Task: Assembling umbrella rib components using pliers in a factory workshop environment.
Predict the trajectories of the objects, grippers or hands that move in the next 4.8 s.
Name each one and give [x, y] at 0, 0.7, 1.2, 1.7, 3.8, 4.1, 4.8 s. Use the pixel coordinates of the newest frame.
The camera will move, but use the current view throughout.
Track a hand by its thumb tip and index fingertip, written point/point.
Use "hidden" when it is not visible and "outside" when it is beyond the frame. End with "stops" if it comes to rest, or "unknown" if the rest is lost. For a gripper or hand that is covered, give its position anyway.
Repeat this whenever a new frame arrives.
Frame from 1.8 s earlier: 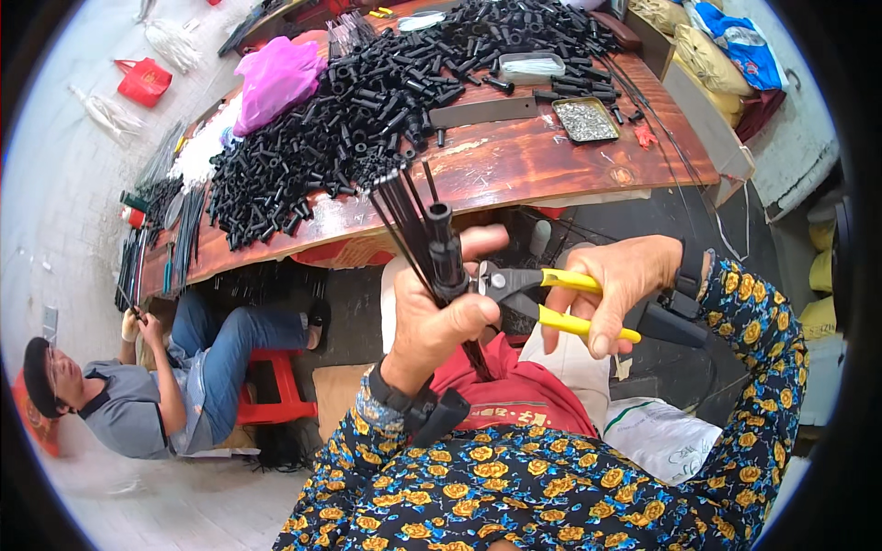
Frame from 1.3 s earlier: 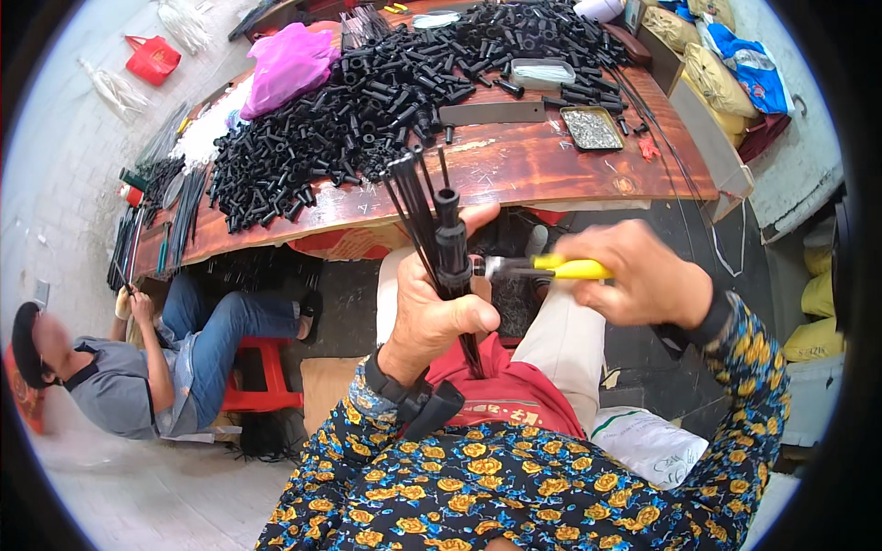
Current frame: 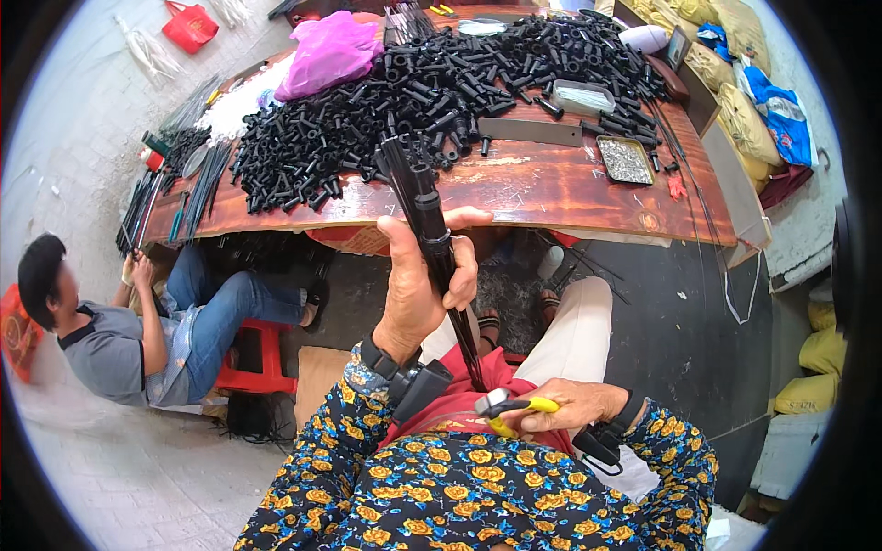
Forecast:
bundle of black umbrella ribs: [438, 256] [445, 258] [447, 254] [450, 255] [453, 232] [465, 230] [450, 272]
yellow-handled pliers: [513, 410] [517, 263] [518, 259] [525, 259] [663, 126] [640, 140] [562, 203]
left hand: [372, 223]/[488, 217] [395, 221]/[493, 222] [397, 220]/[490, 220] [400, 226]/[491, 219] [408, 197]/[490, 209] [447, 211]/[501, 211] [500, 275]/[494, 222]
right hand: [524, 433]/[497, 418] [557, 286]/[551, 224] [557, 274]/[553, 221] [547, 267]/[565, 250] [636, 152]/[630, 135] [605, 173]/[594, 145] [512, 261]/[502, 218]

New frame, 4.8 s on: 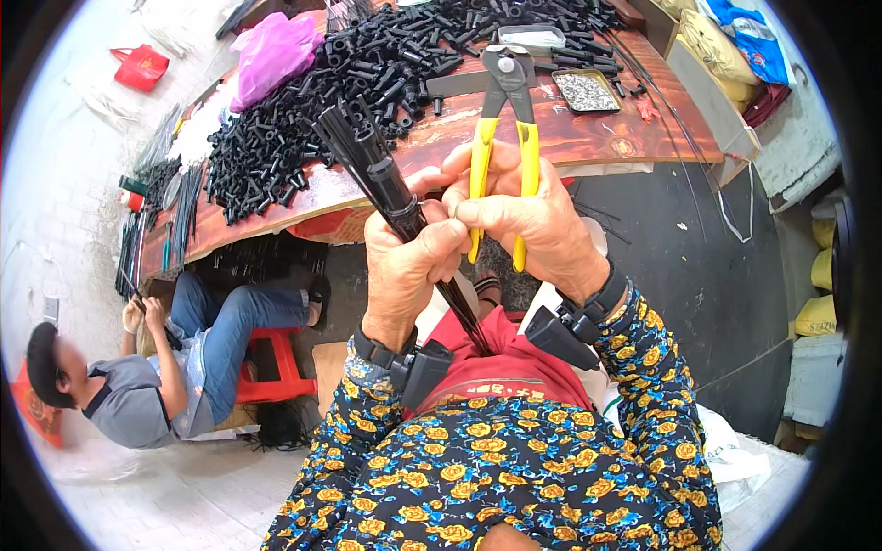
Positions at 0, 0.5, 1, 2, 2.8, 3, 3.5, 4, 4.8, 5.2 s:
bundle of black umbrella ribs: [409, 231] [408, 225] [406, 227] [418, 220] [419, 219] [422, 218] [427, 221] [398, 230] stops
yellow-handled pliers: [507, 135] [519, 138] [530, 142] [438, 133] [455, 116] [460, 119] [489, 183] [490, 218] [465, 200] [471, 203]
left hand: [460, 223]/[447, 172] [457, 231]/[444, 168] [455, 225]/[443, 163] [353, 207]/[446, 167] [372, 203]/[448, 163] [378, 199]/[449, 164] [385, 198]/[454, 165] [323, 202]/[444, 165] [328, 194]/[449, 181] [341, 198]/[453, 188]
right hand: [466, 205]/[448, 164] [461, 228]/[456, 183] [454, 219]/[452, 179] [440, 193]/[426, 150] [445, 184]/[437, 149] [444, 188]/[441, 147] [452, 212]/[458, 165] [516, 232]/[516, 209] [530, 207]/[487, 156] [543, 196]/[507, 140]

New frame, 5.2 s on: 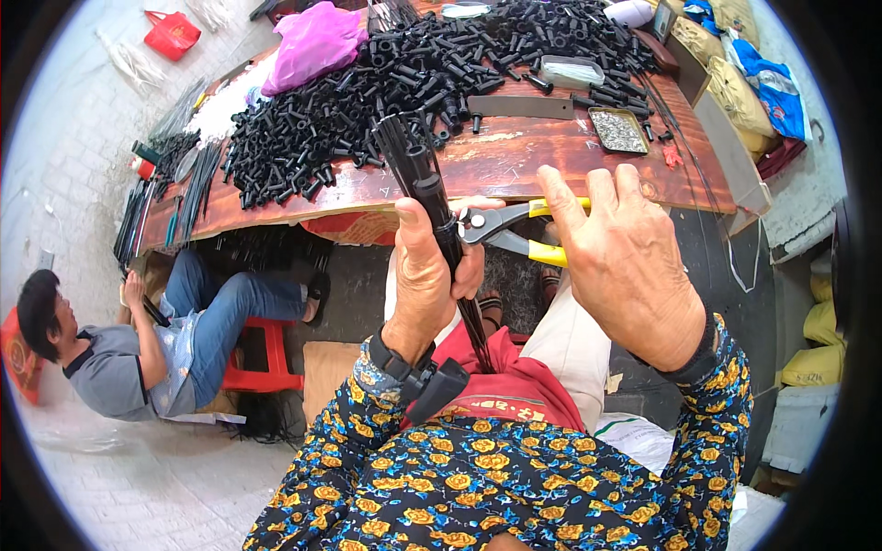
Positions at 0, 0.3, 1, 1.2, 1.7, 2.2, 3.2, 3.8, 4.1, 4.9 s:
bundle of black umbrella ribs: [446, 241] [445, 240] [440, 247] [435, 244] [408, 244] [419, 246] [395, 246] [399, 247] [400, 246] [407, 245]
yellow-handled pliers: [526, 229] [521, 228] [522, 227] [514, 224] [490, 226] [491, 233] [565, 148] [576, 162] stops
left hand: [394, 200]/[497, 209] [388, 198]/[490, 205] [380, 197]/[488, 203] [375, 199]/[479, 206] [342, 198]/[446, 181] [354, 199]/[465, 202] [324, 201]/[422, 177] [327, 202]/[431, 187] [330, 201]/[436, 183] [337, 199]/[439, 183]
right hand: [583, 230]/[560, 172] [559, 224]/[559, 200] [569, 228]/[578, 216] [565, 224]/[571, 211] [531, 231]/[535, 214] [543, 224]/[548, 211] [559, 164]/[583, 146] [426, 226]/[419, 238] [422, 233]/[416, 238] [425, 226]/[422, 231]

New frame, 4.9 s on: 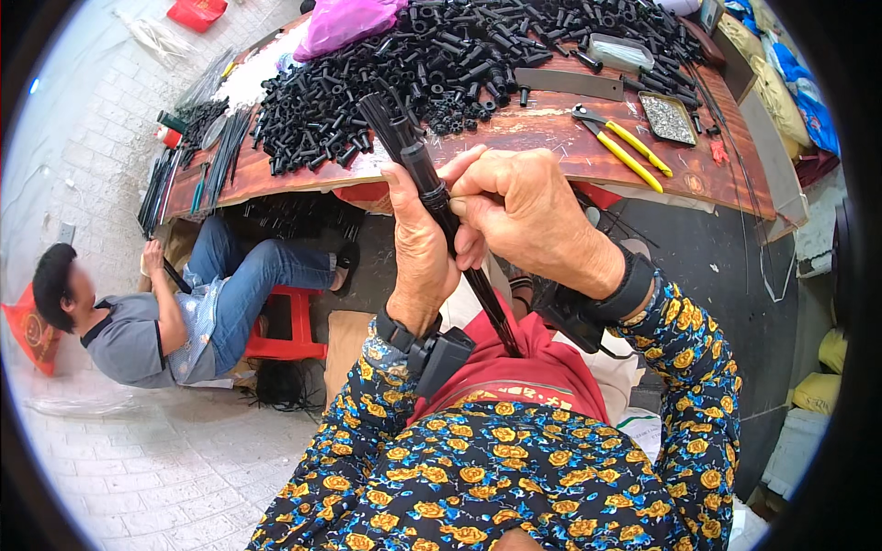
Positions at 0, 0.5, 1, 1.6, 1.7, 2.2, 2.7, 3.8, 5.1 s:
bundle of black umbrella ribs: [445, 220] [442, 215] [277, 193] [525, 290] [579, 292] [581, 213] [560, 200] [539, 182] [541, 178]
left hand: [371, 168]/[480, 155] [372, 158]/[464, 135] [126, 35]/[195, 1] [380, 197]/[426, 191] [452, 219]/[501, 235] [548, 182]/[555, 143] [573, 118]/[563, 87] [506, 42]/[512, 58] [459, 70]/[470, 63]
right hand: [466, 200]/[461, 206] [503, 251]/[509, 252] [530, 365]/[535, 361] [538, 338]/[544, 259] [580, 307]/[573, 271] [545, 297]/[553, 301] [580, 169]/[575, 173] [529, 72]/[537, 68] [529, 62]/[522, 74]

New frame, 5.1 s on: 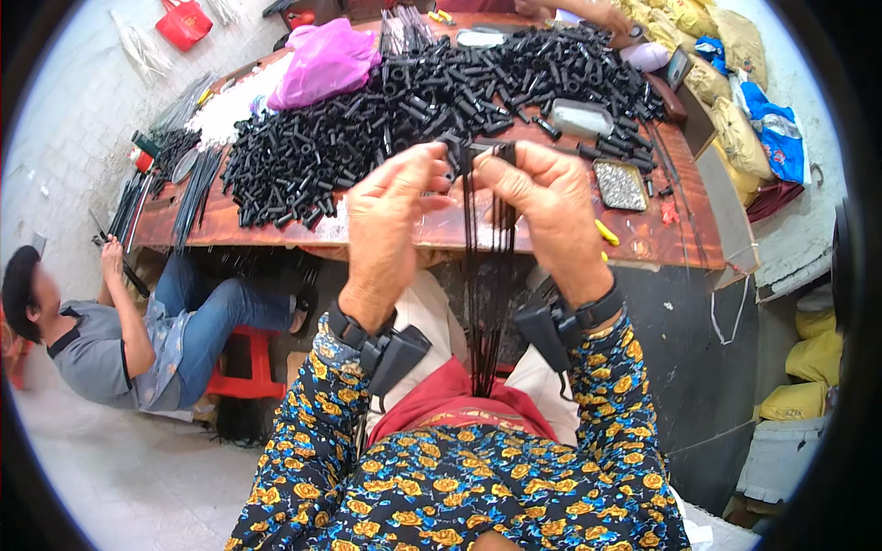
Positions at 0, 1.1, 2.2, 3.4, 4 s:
bundle of black umbrella ribs: [487, 269] [512, 271] [461, 324] [475, 301] [477, 297]
round black plastic cap: hidden [405, 201] [416, 174] [457, 156] [463, 161]
left hand: [420, 161]/[431, 150] [407, 205]/[405, 196] [400, 157]/[429, 144] [430, 142]/[451, 137] [446, 171]/[459, 142]
right hand: [485, 164]/[477, 172] [532, 158]/[519, 162] [429, 220]/[424, 220] [442, 198]/[449, 202] [461, 199]/[458, 209]

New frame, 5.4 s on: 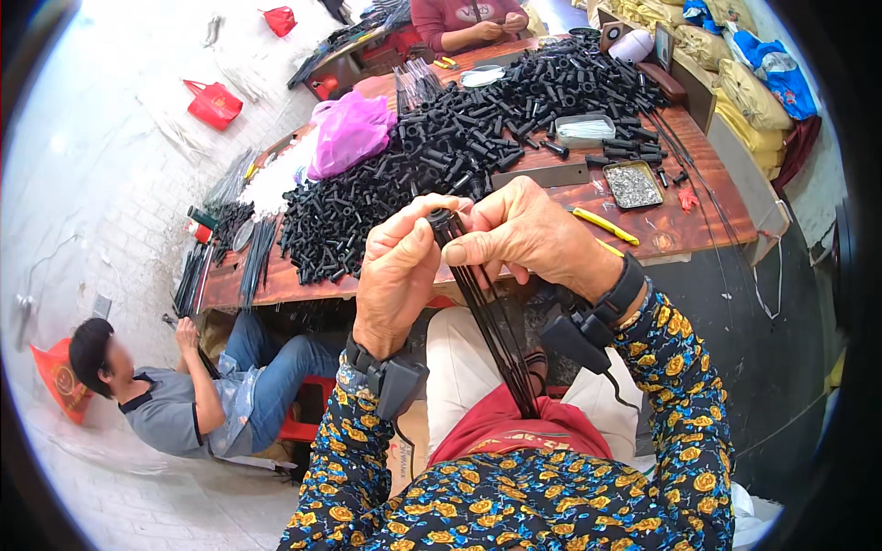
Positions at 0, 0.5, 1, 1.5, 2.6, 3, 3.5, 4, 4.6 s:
bundle of black umbrella ribs: [488, 314] [493, 318] [513, 305] [516, 306] [476, 260] [501, 315] [503, 357] [488, 380] [507, 356]
round black plastic cap: [444, 220] [447, 224] [491, 182] [501, 184] [425, 151] [459, 258] [459, 310] [450, 321] [467, 273]
left hand: [420, 222]/[454, 198] [419, 235]/[457, 205] [448, 214]/[449, 194] [488, 196]/[495, 199] [441, 175]/[438, 150] [482, 279]/[488, 248] [423, 317]/[485, 332] [419, 333]/[474, 337] [417, 263]/[484, 305]
right hand: [451, 251]/[474, 261] [449, 258]/[456, 260] [487, 214]/[507, 233] [499, 211]/[502, 228] [481, 322]/[472, 293] [501, 345]/[503, 341] [503, 382]/[496, 371] [481, 331]/[490, 311] [514, 299]/[493, 266]

